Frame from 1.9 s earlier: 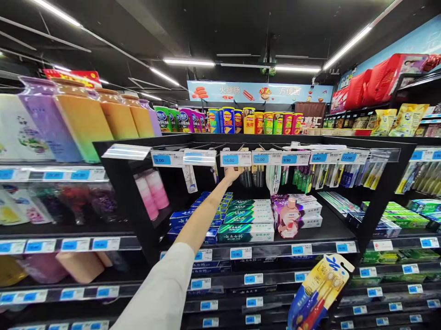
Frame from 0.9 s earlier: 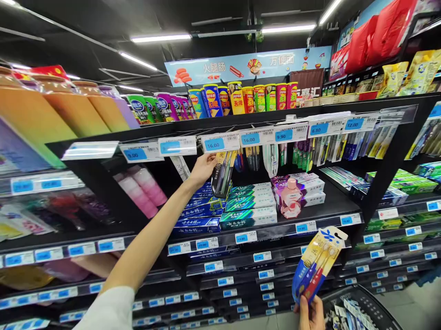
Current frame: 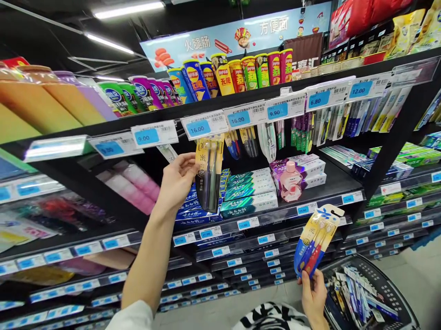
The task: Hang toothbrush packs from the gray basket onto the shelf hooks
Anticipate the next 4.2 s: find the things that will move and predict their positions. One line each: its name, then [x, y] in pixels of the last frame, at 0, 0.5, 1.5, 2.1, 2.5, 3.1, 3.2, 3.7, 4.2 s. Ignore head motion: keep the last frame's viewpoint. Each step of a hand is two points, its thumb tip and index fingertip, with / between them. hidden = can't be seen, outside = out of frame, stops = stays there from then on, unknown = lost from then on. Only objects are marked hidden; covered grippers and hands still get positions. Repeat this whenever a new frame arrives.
blue and red toothbrush twin pack: [316, 241] [314, 242] [321, 241] [319, 240] [316, 240] [229, 196] [220, 185] [220, 172] [213, 174]
black and gold toothbrush twin pack: [209, 172] [218, 186] [242, 169] [251, 145] [254, 141] [250, 141] stops
left hand: [203, 165]/[200, 157] [209, 179]/[208, 161] [238, 166]/[227, 145] [248, 145]/[242, 127] [250, 142]/[246, 125] [220, 150]/[213, 145] [209, 143]/[198, 137] [208, 129]/[201, 125] [210, 125]/[206, 118]
right hand: [303, 272]/[305, 272] [300, 273]/[304, 271] [308, 268]/[310, 268] [307, 266]/[308, 265] [306, 268]/[305, 268] [260, 217]/[255, 206] [254, 207]/[250, 197] [253, 197]/[250, 188] [239, 202]/[238, 194]

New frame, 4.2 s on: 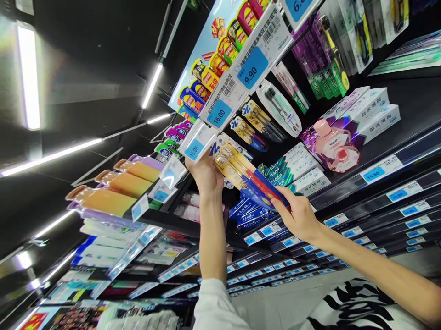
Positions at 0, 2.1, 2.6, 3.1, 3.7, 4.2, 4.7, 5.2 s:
blue and red toothbrush twin pack: [247, 175] [250, 139] stops

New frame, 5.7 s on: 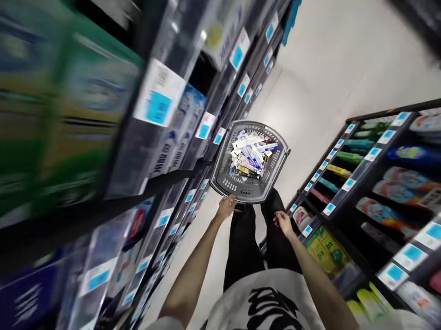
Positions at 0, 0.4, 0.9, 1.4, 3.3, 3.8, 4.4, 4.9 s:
blue and red toothbrush twin pack: hidden [236, 176] [235, 181] [255, 245] hidden hidden hidden hidden
left hand: [234, 201]/[237, 198] [236, 181]/[235, 177] [234, 184]/[235, 183] [240, 263]/[231, 253] unknown
right hand: [276, 214]/[275, 216] [276, 206]/[275, 209] [276, 210]/[274, 212] [271, 253]/[269, 227] unknown

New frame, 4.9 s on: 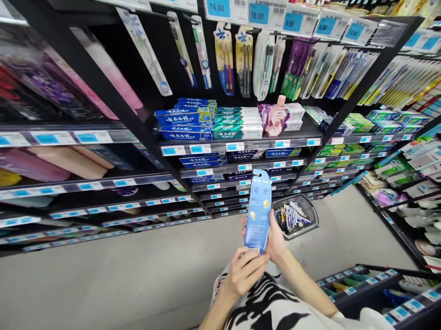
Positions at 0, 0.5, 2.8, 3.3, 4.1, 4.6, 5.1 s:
blue and red toothbrush twin pack: [258, 213] [260, 218] hidden [286, 180] [272, 111] [255, 84] [250, 80]
left hand: [264, 263]/[269, 264] [263, 271]/[269, 274] unknown

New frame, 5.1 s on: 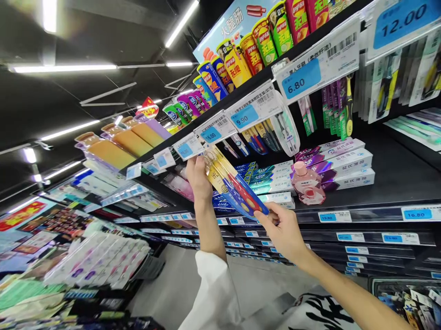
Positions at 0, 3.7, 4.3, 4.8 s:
left hand: [204, 154]/[203, 140] outside unknown
right hand: [256, 210]/[256, 213] outside outside outside

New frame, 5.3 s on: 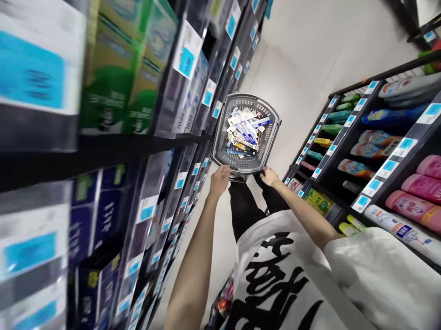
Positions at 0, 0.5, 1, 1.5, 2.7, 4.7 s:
black and gold toothbrush twin pack: hidden [242, 149] [242, 149] [242, 148] [232, 217] hidden
left hand: [229, 172]/[231, 169] [236, 178]/[238, 173] [234, 174]/[234, 178] [235, 171]/[235, 178] [247, 216]/[235, 191] unknown
right hand: [262, 174]/[261, 169] [248, 163]/[247, 157] [234, 158]/[231, 153] [236, 155]/[234, 155] [245, 228]/[235, 230] unknown

